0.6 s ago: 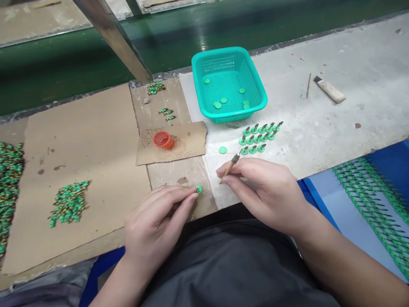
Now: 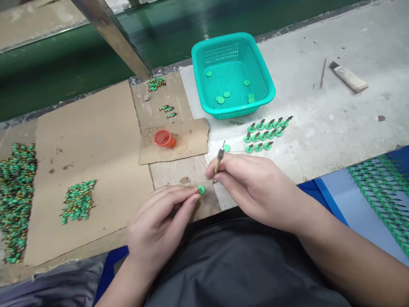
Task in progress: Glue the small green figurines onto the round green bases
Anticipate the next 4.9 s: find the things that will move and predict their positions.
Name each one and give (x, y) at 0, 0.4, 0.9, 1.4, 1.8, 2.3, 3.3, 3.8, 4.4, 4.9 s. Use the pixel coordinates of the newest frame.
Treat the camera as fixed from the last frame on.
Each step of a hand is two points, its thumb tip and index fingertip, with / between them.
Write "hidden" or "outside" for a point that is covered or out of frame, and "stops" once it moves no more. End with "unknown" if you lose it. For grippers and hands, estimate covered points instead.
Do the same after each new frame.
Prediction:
wooden applicator stick with dark end: (218, 164) (228, 214) (236, 213) (250, 161) (234, 165) (208, 162) (192, 174) (220, 162) (211, 178) (208, 186)
right hand: (218, 175)/(208, 183) (227, 177)/(214, 185) (235, 215)/(225, 216) (234, 172)/(240, 177) (225, 176)/(227, 185) (201, 180)/(204, 187) (195, 186)/(200, 196) (210, 176)/(212, 183) (203, 188)/(204, 194) (199, 196)/(201, 200)

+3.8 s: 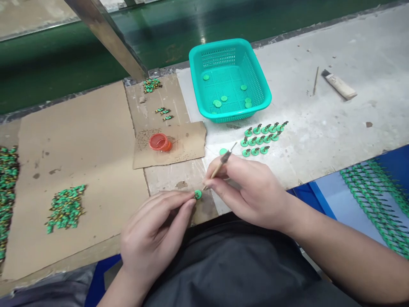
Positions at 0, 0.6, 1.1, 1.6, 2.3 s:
wooden applicator stick with dark end: (218, 169) (209, 184) (205, 192) (206, 193) (203, 188)
right hand: (207, 182)/(210, 189) (200, 195)/(202, 201) (197, 203)/(198, 207) (198, 202)/(197, 206) (200, 197)/(202, 206)

